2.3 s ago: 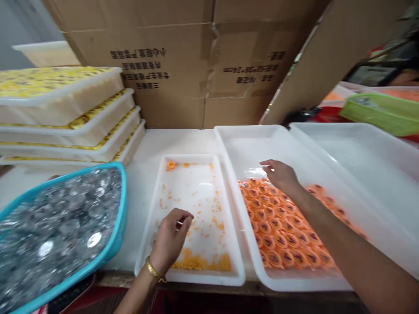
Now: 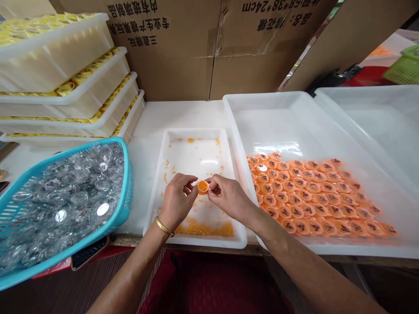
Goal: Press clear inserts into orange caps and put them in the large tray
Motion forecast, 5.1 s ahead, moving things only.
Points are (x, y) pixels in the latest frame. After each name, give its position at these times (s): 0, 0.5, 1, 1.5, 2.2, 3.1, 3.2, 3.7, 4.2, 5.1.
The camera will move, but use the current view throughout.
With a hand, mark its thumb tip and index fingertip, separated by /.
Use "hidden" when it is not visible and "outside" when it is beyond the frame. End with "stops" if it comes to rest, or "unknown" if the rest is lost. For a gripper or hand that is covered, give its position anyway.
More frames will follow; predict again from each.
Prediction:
orange cap: (203, 186) (204, 191) (207, 185) (207, 186) (208, 191) (213, 178) (214, 177) (218, 173) (215, 174) (208, 189)
clear round insert: hidden hidden hidden hidden hidden (215, 201) (214, 199) (207, 192) (198, 183) (204, 188)
left hand: (195, 186)/(199, 182) (201, 187)/(199, 186) (202, 227)/(209, 224) (202, 226)/(208, 229) (199, 189)/(208, 191) (199, 195)/(201, 196) (198, 193)/(201, 196) (220, 202)/(222, 208) (197, 180)/(196, 183) (206, 187)/(206, 178)
right hand: (210, 191)/(212, 193) (206, 193)/(210, 192) (209, 186)/(214, 184) (209, 188)/(213, 186) (209, 190)/(210, 189) (212, 177)/(217, 177) (213, 177)/(217, 176) (216, 172)/(222, 174) (214, 173)/(221, 174) (206, 188)/(210, 187)

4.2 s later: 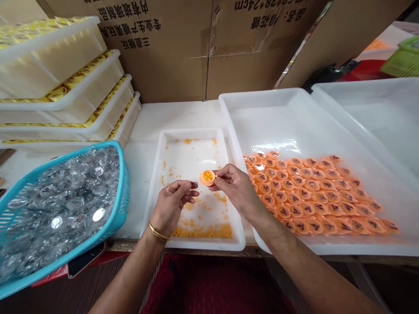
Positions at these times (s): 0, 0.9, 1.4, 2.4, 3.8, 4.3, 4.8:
orange cap: (208, 177) (200, 193) (200, 191) (205, 184) hidden hidden hidden
clear round insert: (194, 185) (199, 190) (200, 189) (205, 182) hidden hidden hidden
left hand: (192, 182)/(192, 185) (202, 189)/(202, 180) (201, 187)/(201, 187) (208, 181)/(206, 185) (200, 190)/(197, 187) (172, 186)/(173, 182) (163, 214)/(169, 212)
right hand: (209, 175)/(217, 176) (202, 190)/(206, 189) (204, 191)/(206, 190) (207, 181)/(210, 180) (283, 152)/(281, 153) (290, 150)/(284, 146) (198, 223)/(188, 217)

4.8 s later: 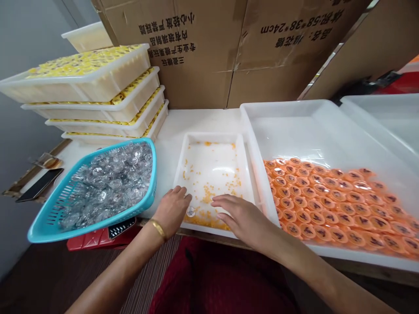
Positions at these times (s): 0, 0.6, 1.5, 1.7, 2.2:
clear round insert: (191, 211) hidden hidden (186, 206) (209, 191)
left hand: (184, 202)/(189, 202) (183, 200)/(184, 204) (125, 182)/(132, 174) (132, 180)/(135, 172) (193, 211)/(195, 211)
right hand: (218, 211)/(208, 205) (195, 211)/(195, 212) (184, 211)/(182, 208) (188, 202)/(186, 200) (207, 189)/(209, 194)

